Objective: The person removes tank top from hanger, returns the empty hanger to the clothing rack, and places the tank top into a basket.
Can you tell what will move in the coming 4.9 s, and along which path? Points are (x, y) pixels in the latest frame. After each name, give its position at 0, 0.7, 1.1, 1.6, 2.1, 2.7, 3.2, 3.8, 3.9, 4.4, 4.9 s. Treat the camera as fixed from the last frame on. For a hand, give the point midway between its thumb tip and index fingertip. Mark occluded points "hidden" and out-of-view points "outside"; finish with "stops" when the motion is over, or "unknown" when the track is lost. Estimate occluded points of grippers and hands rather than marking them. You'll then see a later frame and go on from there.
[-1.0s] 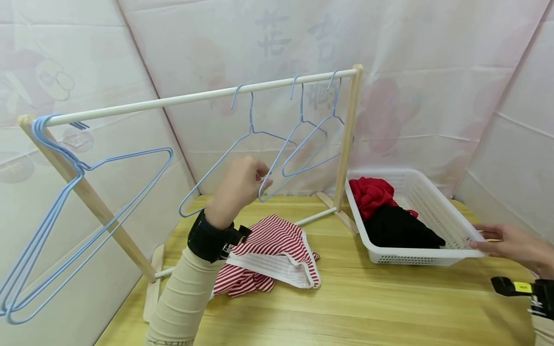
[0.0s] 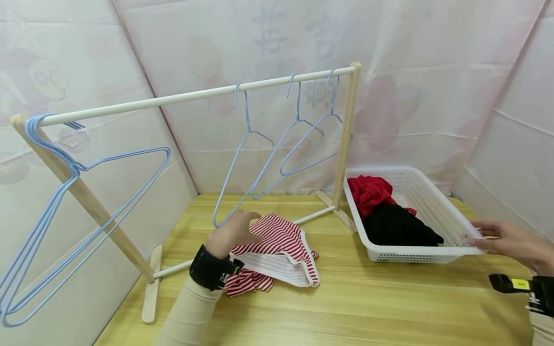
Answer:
red and white striped tank top: (264, 254) (264, 254) (266, 252) (271, 252) (273, 254) (274, 254) (274, 252) (275, 248) stops
left hand: (264, 230) (266, 245) (272, 257) (275, 265) (274, 266) (270, 260) (266, 251) (265, 241) (265, 239) (267, 236) (268, 235)

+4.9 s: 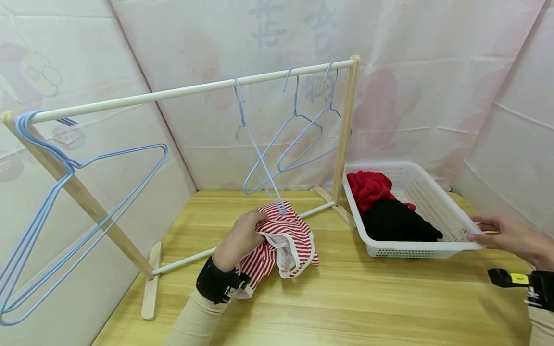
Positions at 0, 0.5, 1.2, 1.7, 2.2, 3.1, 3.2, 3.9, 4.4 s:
red and white striped tank top: (277, 242) (284, 240) (294, 237) (303, 236) (314, 231) (326, 226) (329, 224) (341, 216) hidden
left hand: (267, 232) (272, 230) (284, 226) (294, 224) (304, 218) (317, 214) (319, 212) (331, 201) unknown

